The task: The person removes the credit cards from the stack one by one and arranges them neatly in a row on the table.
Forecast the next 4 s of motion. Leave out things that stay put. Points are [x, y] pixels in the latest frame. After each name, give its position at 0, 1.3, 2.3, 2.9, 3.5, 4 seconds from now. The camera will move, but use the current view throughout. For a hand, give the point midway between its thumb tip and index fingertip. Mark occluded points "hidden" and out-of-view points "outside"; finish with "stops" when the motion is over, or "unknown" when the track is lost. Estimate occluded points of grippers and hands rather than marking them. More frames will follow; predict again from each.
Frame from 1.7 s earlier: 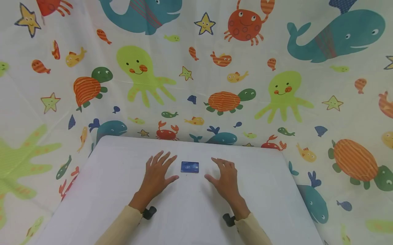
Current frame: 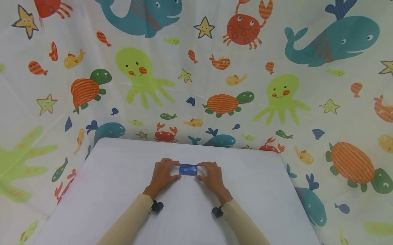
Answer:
blue credit card: [189, 170] [188, 170] [183, 169] [177, 171] [170, 174] [162, 175]
left hand: [177, 170] [179, 169] [173, 170] [167, 172] [159, 174] [151, 176]
right hand: [193, 171] [190, 171] [185, 170] [179, 172] [171, 174] [164, 176]

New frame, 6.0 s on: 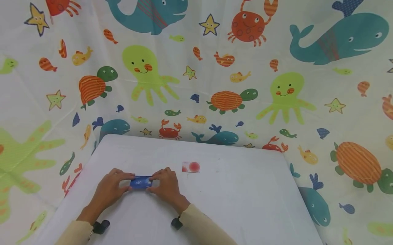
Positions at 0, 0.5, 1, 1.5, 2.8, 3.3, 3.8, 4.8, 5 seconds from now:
blue credit card: [141, 182] [136, 184] [134, 186] stops
left hand: [129, 183] [124, 185] [122, 188] [122, 189] [147, 178] [165, 173] [172, 171] [181, 167] [181, 167]
right hand: [143, 184] [137, 187] [135, 189] [135, 190] [173, 177] [189, 172] [193, 170] stops

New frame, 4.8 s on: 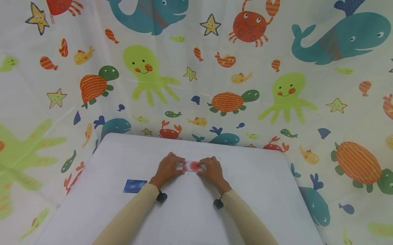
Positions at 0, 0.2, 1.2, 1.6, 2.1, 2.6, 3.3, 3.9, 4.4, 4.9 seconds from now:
white and pink credit card: [192, 166] [192, 166] [192, 165] [192, 166] [191, 166] [189, 167] [184, 170] [177, 174] [173, 177] [168, 180]
left hand: [182, 167] [182, 167] [183, 166] [182, 166] [181, 167] [179, 168] [173, 171] [166, 175] [161, 178] [156, 181]
right hand: [194, 168] [193, 168] [194, 167] [193, 167] [192, 168] [190, 169] [185, 172] [179, 176] [174, 180] [169, 182]

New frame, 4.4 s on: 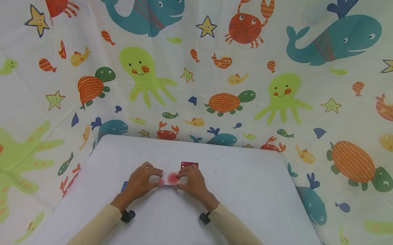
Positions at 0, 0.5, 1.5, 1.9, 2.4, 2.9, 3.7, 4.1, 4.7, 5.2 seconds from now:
white and pink credit card: [170, 178] [165, 181] [157, 186] [159, 187] [159, 188] [159, 188] stops
left hand: [158, 179] [153, 182] [146, 187] [147, 188] [147, 188] [148, 188] [158, 182] [163, 179] [170, 174] [175, 172]
right hand: [171, 180] [167, 183] [159, 188] [160, 189] [160, 189] [161, 190] [171, 184] [179, 179] [187, 175] [190, 173]

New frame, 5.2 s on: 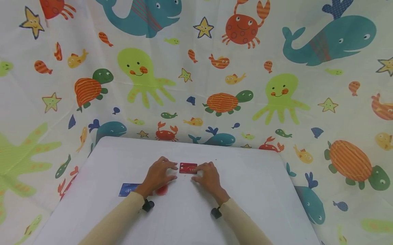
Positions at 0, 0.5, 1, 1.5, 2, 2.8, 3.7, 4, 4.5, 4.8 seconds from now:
red VIP credit card: [189, 168] [188, 168] [188, 168] [188, 168] [188, 168] [188, 166] [188, 169] [187, 171] [186, 175] [185, 178]

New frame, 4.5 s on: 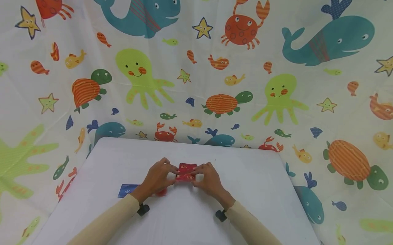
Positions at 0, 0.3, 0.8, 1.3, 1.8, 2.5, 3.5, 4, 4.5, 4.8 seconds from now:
red VIP credit card: [185, 176] [185, 179] [184, 184] [182, 189] stops
left hand: [175, 177] [174, 180] [173, 186] [171, 190] [171, 190] [171, 189] [173, 183] [175, 177] [176, 173] [177, 171]
right hand: [187, 178] [187, 181] [185, 186] [183, 190] [182, 190] [182, 190] [187, 183] [190, 176] [192, 172] [191, 171]

